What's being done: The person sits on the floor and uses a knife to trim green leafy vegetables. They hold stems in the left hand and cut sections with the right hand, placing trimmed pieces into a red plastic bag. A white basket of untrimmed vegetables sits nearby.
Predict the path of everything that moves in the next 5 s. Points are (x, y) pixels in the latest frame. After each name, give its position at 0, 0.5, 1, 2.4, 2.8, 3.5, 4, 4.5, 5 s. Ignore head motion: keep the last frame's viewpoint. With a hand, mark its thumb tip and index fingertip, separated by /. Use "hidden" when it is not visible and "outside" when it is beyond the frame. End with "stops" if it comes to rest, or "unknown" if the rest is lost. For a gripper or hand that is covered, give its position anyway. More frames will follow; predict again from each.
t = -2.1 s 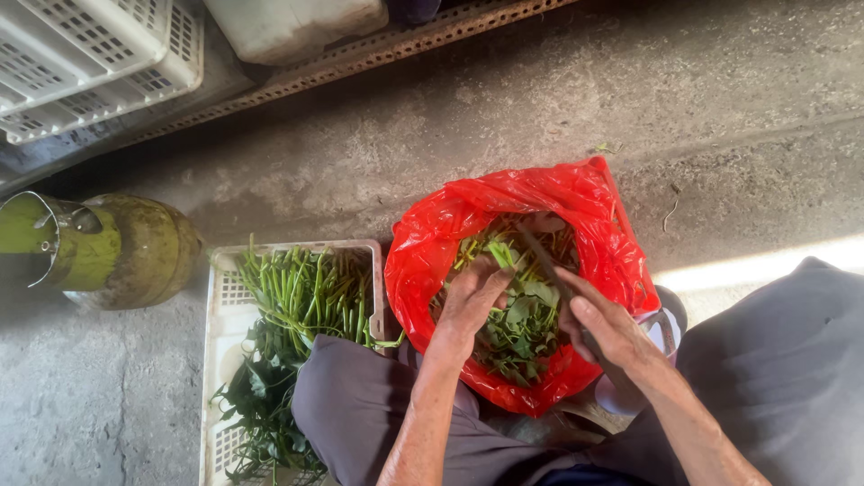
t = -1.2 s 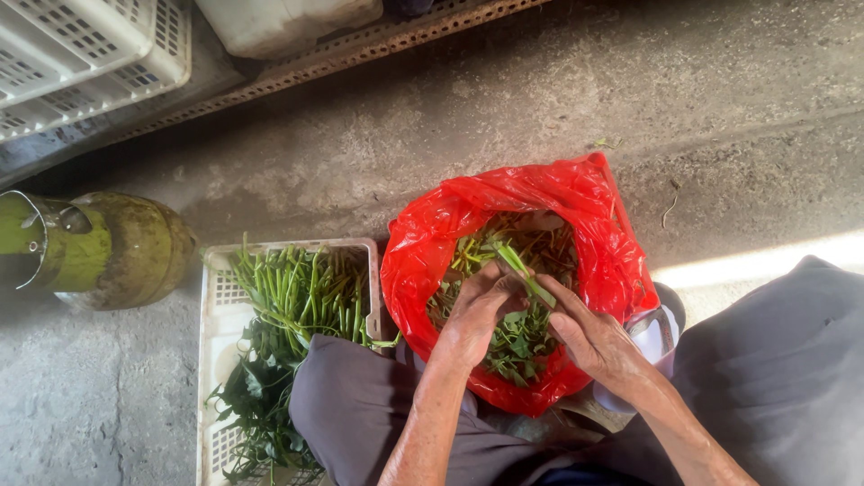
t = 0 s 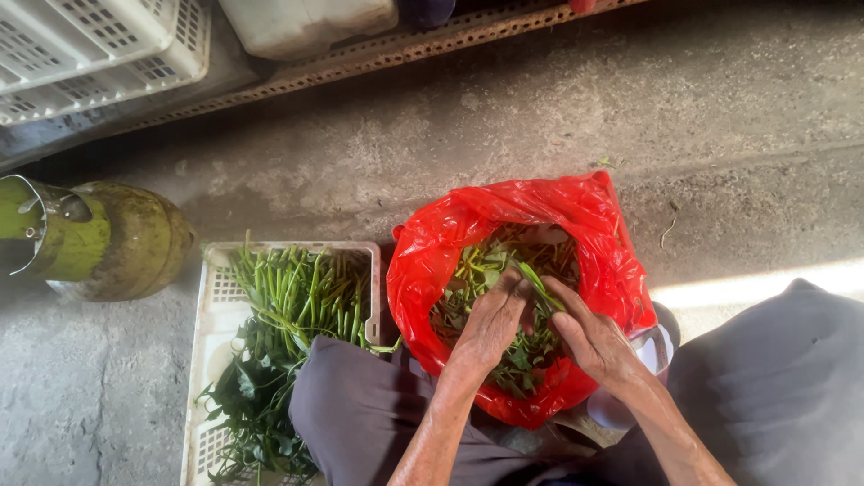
large dark-bladed knife: (548, 304) (550, 290) (569, 275) (611, 281) (599, 287) (582, 290) (574, 290) (583, 293) (567, 323)
leafy green sprig: hidden hidden hidden (493, 255) (484, 254) (481, 262) (492, 258) (506, 268) (511, 272)
left hand: (529, 274)/(540, 289) (535, 286)/(542, 283) (488, 272)/(481, 274) (495, 273)/(497, 274) (479, 254)/(490, 240) (477, 315)/(477, 300) (475, 264)/(480, 252) (504, 283)/(500, 281) (507, 285)/(520, 288)
right hand: (559, 312)/(552, 278) (557, 302)/(547, 270) (561, 286)/(564, 238) (618, 300)/(616, 274) (608, 302)/(607, 279) (592, 310)/(592, 278) (586, 308)/(587, 281) (595, 302)/(584, 280) (579, 342)/(562, 301)

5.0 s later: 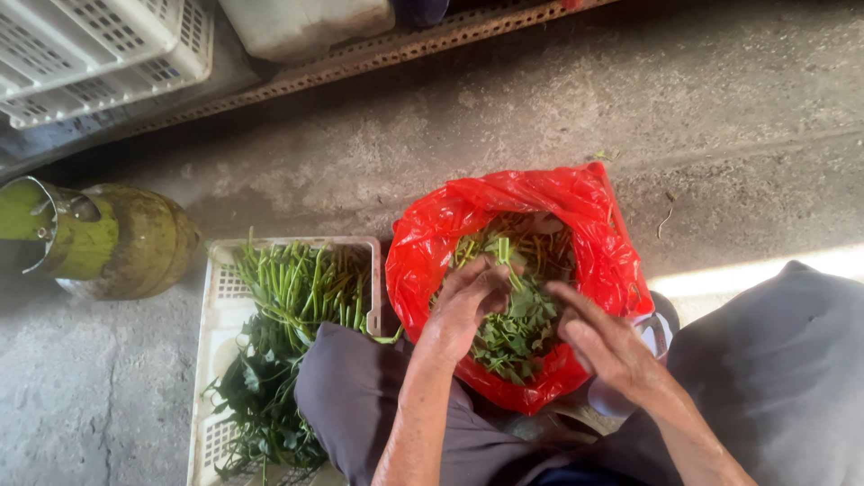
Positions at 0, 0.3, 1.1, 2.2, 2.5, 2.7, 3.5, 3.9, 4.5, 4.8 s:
large dark-bladed knife: (562, 308) (562, 303) (594, 295) (601, 302) (590, 285) (594, 295) (548, 316) (548, 314) (550, 300) (549, 300)
leafy green sprig: (506, 259) (485, 251) hidden hidden hidden hidden hidden hidden hidden hidden
green vegetable stem: hidden hidden hidden hidden (519, 261) (521, 259) (515, 261) (518, 263) (532, 268) (533, 273)
left hand: (502, 270)/(514, 273) (487, 258)/(485, 259) (504, 301)/(500, 305) (517, 265)/(503, 261) (512, 271)/(510, 271) (508, 263)/(517, 257) (511, 265)/(516, 266) (511, 263)/(522, 273) (528, 267)/(533, 276) (525, 266)/(536, 270)
right hand: (572, 326)/(557, 287) (567, 320)/(561, 291) (600, 295)/(585, 280) (615, 326)/(613, 305) (606, 307)/(606, 288) (599, 299)/(592, 283) (565, 336)/(557, 297) (560, 331)/(555, 294) (560, 315)/(556, 277) (560, 315)/(555, 278)

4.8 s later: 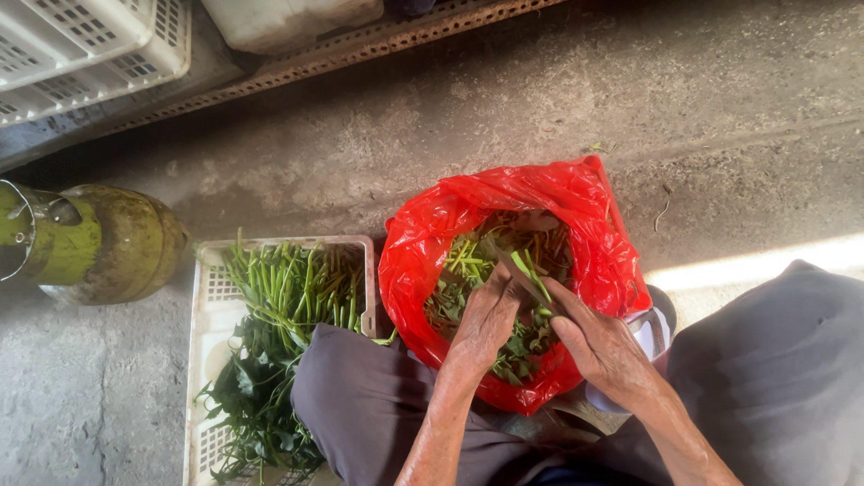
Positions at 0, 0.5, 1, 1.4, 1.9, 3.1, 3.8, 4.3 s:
large dark-bladed knife: (545, 304) (551, 310) (547, 304) (543, 306) (533, 301) (537, 275) (530, 287) (573, 307)
green vegetable stem: (529, 277) (528, 275) (531, 279) (526, 281) (516, 279) (527, 295) hidden hidden
left hand: (522, 270)/(531, 273) (514, 275)/(531, 290) (522, 279)/(536, 282) (521, 281)/(529, 294) (511, 290)/(506, 264) (521, 296)/(532, 302) (463, 266)/(459, 267) (464, 255)/(465, 247)
right hand: (558, 319)/(551, 281) (567, 327)/(554, 288) (556, 320)/(549, 278) (550, 318)/(543, 277) (542, 312)/(531, 276) (537, 274)/(532, 261) (543, 301)/(541, 279) (590, 332)/(581, 295)

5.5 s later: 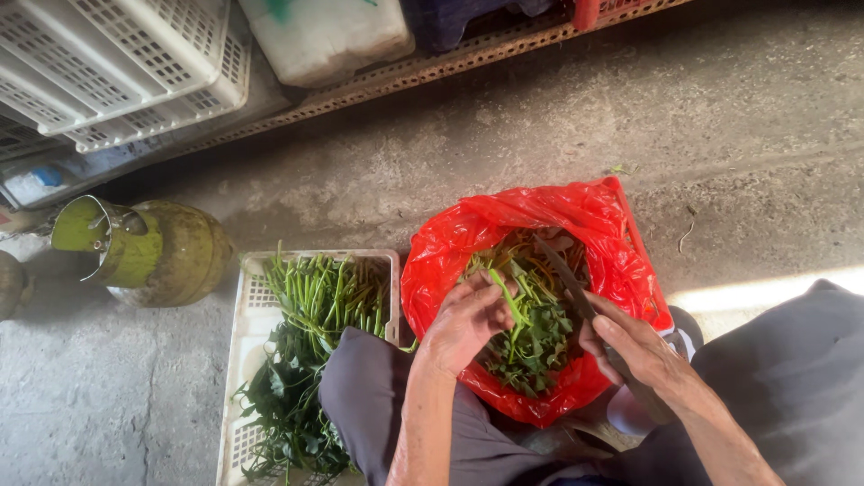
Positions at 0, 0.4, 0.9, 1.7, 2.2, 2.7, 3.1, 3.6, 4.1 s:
large dark-bladed knife: (586, 308) (548, 339) (547, 319) (555, 315) (559, 314) (559, 310) (560, 309) (571, 316) (527, 322)
green vegetable stem: (508, 297) (511, 281) (522, 277) (543, 292) (546, 287) (556, 295) (552, 296) hidden hidden
left hand: (494, 288)/(498, 283) (499, 270)/(501, 262) (511, 269)/(508, 257) (528, 280)/(533, 279) (522, 269)/(529, 273) (537, 276)/(538, 293) (530, 280)/(537, 297) (550, 318)/(549, 326) (454, 293)/(455, 290)
right hand: (599, 317)/(577, 294) (567, 358)/(553, 312) (562, 336)/(554, 299) (565, 327)/(560, 291) (571, 322)/(566, 291) (572, 318)/(566, 287) (572, 320)/(567, 287) (572, 301)/(568, 281) (544, 340)/(534, 314)

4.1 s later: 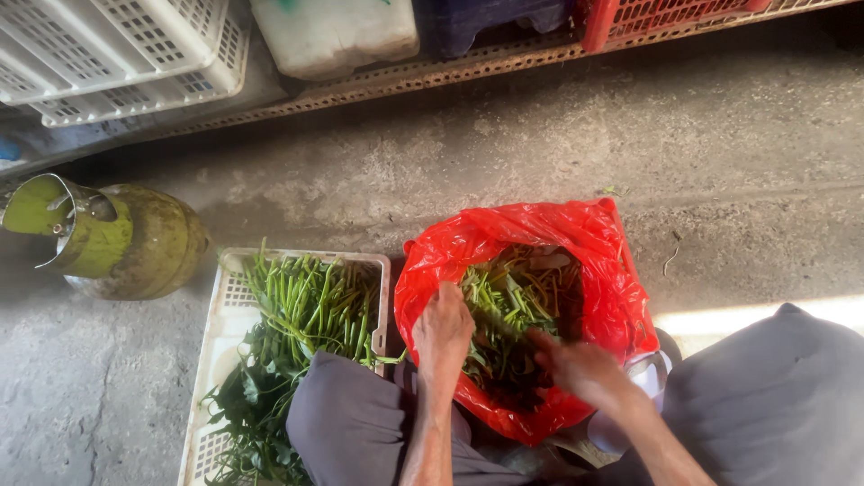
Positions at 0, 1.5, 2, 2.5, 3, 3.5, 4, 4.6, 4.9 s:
large dark-bladed knife: (524, 337) (579, 332) (566, 338) (549, 333) (609, 323) (573, 313) (548, 318) (580, 332) (568, 328)
green vegetable stem: hidden (529, 308) (521, 302) (543, 316) (524, 300) (549, 312) (528, 299) (526, 314) (537, 314)
left hand: (453, 304)/(455, 301) (524, 316)/(514, 312) (511, 303)/(506, 304) (526, 312)/(539, 313) (525, 308)/(524, 298) (544, 323)/(544, 312) (526, 311)/(526, 309) (528, 309)/(525, 312) (538, 312)/(542, 309)
right hand: (540, 356)/(531, 329) (581, 303)/(556, 334) (582, 312)/(544, 309) (564, 340)/(554, 365) (626, 299)/(577, 286) (579, 288)/(552, 313) (554, 327)/(550, 297) (589, 311)/(555, 296) (574, 322)/(569, 297)

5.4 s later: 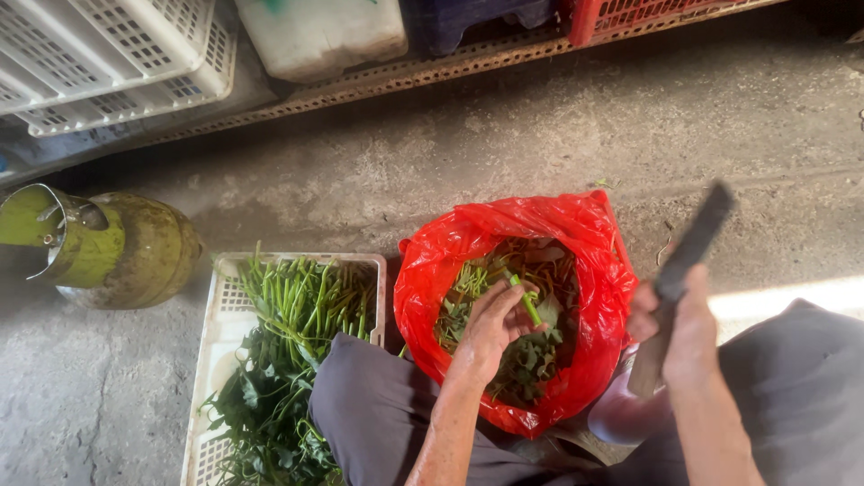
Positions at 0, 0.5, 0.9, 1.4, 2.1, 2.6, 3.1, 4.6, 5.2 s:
large dark-bladed knife: (671, 288) (545, 336) (547, 334) (553, 317) (549, 318) (547, 317) (556, 315) (594, 319) (620, 315)
green vegetable stem: (527, 301) (517, 290) (524, 296) (537, 286) (546, 302) (543, 306) hidden hidden hidden
left hand: (514, 285)/(532, 292) (509, 277)/(522, 287) (518, 283)/(533, 293) (513, 281)/(522, 300) (532, 291)/(540, 297) (532, 307)/(533, 309) (535, 347)/(527, 351) (544, 337)/(542, 342) (542, 327)/(543, 326)
right hand: (700, 266)/(658, 280) (566, 364)/(559, 330) (558, 351)/(554, 312) (566, 338)/(562, 303) (564, 339)/(566, 298) (559, 329)/(555, 296) (553, 329)/(554, 295) (579, 316)/(564, 313) (612, 307)/(598, 300)

